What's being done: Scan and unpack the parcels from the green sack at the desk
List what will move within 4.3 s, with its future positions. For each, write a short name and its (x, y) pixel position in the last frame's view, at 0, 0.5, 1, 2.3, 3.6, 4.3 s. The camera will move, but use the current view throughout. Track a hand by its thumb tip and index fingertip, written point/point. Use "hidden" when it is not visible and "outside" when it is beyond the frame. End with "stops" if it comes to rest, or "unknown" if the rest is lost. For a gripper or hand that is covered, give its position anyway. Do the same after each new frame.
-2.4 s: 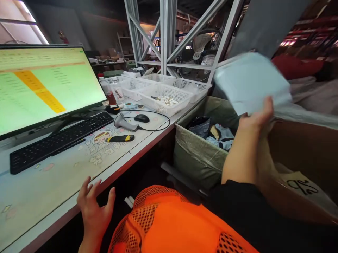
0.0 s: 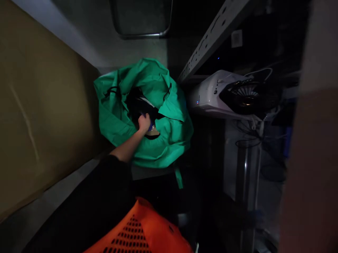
black plastic mailer: (140, 105) hidden hidden outside outside hidden

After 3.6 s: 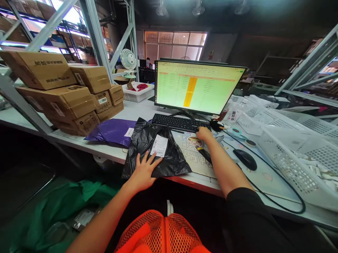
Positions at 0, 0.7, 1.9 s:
black plastic mailer: (154, 150) (177, 135) (168, 158)
left hand: (155, 176)/(161, 158) (127, 130)/(131, 131) (163, 157)/(165, 151)
right hand: (193, 133)/(196, 132) (206, 161)/(205, 152) (207, 154)/(207, 149)

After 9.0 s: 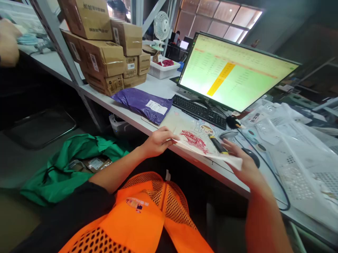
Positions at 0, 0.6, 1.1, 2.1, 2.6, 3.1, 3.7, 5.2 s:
white bag with red pagoda print: (198, 144) (197, 146) (195, 142) (197, 146) (197, 145) (192, 147) (190, 151) (159, 114)
left hand: (176, 142)/(180, 142) (193, 148)/(196, 151) (172, 131)/(171, 134) (191, 158)/(191, 160) (189, 158)/(196, 157) (196, 168)/(198, 165) (176, 126)/(173, 127) (200, 161)/(190, 162)
right hand: (223, 155)/(222, 142) (200, 150)/(198, 156) (232, 161)/(228, 162) (207, 164)/(205, 163) (206, 172)/(203, 174) (205, 172)/(204, 162) (200, 161)/(196, 157) (235, 164)/(228, 162)

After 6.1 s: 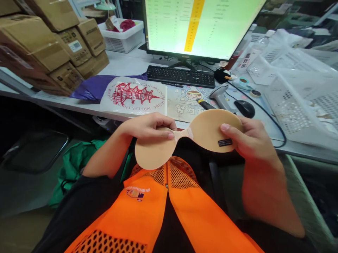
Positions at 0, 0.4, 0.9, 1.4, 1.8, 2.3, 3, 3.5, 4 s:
beige adhesive bra: (187, 136) (188, 134) (176, 129) (181, 131) (182, 128) (181, 109) (185, 110) stops
left hand: (175, 139)/(172, 140) (173, 138)/(172, 138) (165, 111)/(170, 114) (174, 120)/(172, 120) (175, 116)/(166, 127) (170, 93)/(166, 88) (168, 77)/(165, 72) (168, 80)/(162, 74) (167, 79)/(161, 73)
right hand: (218, 125)/(216, 125) (217, 124)/(214, 123) (170, 149)/(168, 135) (178, 134)/(186, 118) (180, 131)/(181, 124) (192, 104)/(194, 106) (239, 105)/(243, 98) (240, 107)/(242, 102) (240, 107)/(241, 102)

